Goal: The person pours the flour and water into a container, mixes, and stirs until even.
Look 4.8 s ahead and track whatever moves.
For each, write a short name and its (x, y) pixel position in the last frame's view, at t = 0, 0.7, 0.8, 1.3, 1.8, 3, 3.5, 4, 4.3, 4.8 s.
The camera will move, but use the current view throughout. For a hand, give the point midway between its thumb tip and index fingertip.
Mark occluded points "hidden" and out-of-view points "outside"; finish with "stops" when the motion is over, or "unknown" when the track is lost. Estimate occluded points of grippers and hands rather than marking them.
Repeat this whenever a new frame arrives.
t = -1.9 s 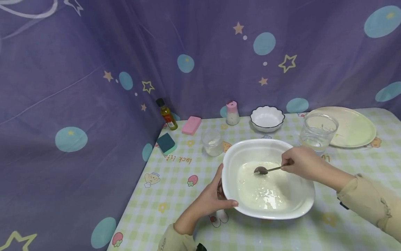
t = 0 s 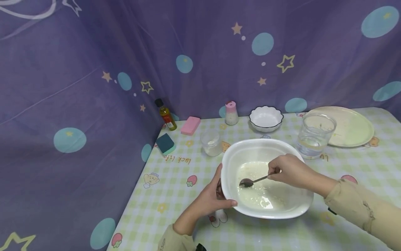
brown wooden spoon: (256, 180) (265, 164) (270, 163) (284, 165) (292, 180) (259, 185) (259, 171) (272, 165) (281, 167) (292, 177)
right hand: (265, 178) (272, 165) (276, 164) (291, 165) (301, 176) (268, 182) (267, 171) (279, 166) (289, 167) (300, 175)

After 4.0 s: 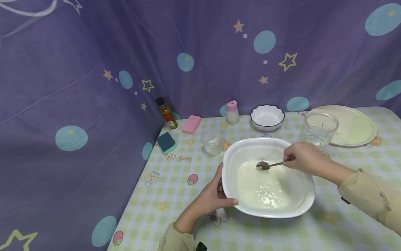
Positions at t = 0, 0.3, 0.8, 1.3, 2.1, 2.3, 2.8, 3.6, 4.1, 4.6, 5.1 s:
brown wooden spoon: (273, 165) (283, 166) (294, 176) (290, 192) (261, 185) (257, 179) (261, 168) (285, 175) (286, 185) (281, 178) (290, 179)
right hand: (280, 165) (290, 166) (302, 174) (297, 187) (270, 181) (266, 177) (269, 169) (293, 174) (296, 181) (290, 176) (298, 175)

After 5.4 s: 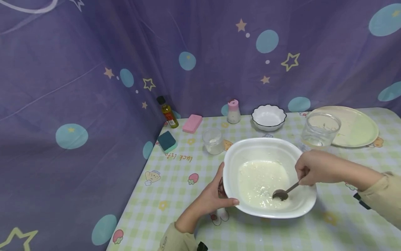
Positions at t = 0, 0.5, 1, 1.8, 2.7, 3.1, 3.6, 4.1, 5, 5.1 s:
brown wooden spoon: (289, 190) (266, 188) (256, 171) (278, 168) (275, 192) (259, 187) (257, 169) (272, 161) (289, 180) (286, 184)
right hand: (297, 184) (276, 182) (264, 171) (287, 168) (286, 187) (270, 184) (266, 170) (278, 160) (294, 172) (292, 176)

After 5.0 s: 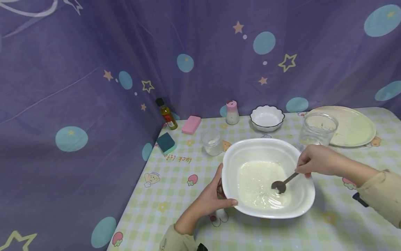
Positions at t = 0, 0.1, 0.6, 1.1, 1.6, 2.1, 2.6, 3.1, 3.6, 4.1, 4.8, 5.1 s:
brown wooden spoon: (288, 180) (284, 184) (265, 187) (257, 172) (266, 166) (281, 168) (285, 181) (267, 182) (263, 168) (280, 160) (294, 181) (291, 188)
right hand: (292, 172) (290, 175) (273, 179) (263, 169) (272, 164) (286, 165) (292, 174) (275, 177) (270, 166) (284, 160) (300, 173) (295, 180)

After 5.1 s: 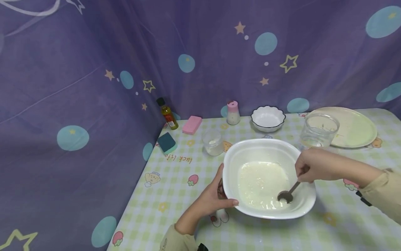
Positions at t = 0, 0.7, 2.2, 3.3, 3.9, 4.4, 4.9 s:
brown wooden spoon: (292, 189) (263, 190) (293, 168) (265, 187) (265, 170) (282, 168) (293, 180)
right hand: (296, 181) (271, 184) (297, 166) (274, 182) (272, 170) (289, 167) (299, 176)

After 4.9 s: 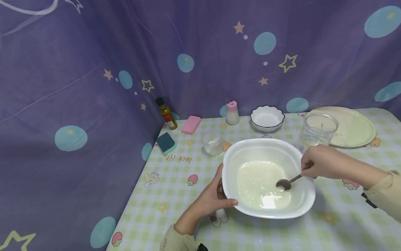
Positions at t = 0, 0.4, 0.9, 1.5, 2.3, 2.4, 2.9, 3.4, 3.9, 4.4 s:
brown wooden spoon: (293, 180) (280, 191) (260, 184) (269, 164) (291, 171) (294, 173) (286, 189) (268, 183) (261, 167) (277, 161)
right hand: (299, 176) (286, 185) (268, 180) (275, 164) (296, 167) (298, 169) (291, 183) (275, 178) (268, 166) (283, 161)

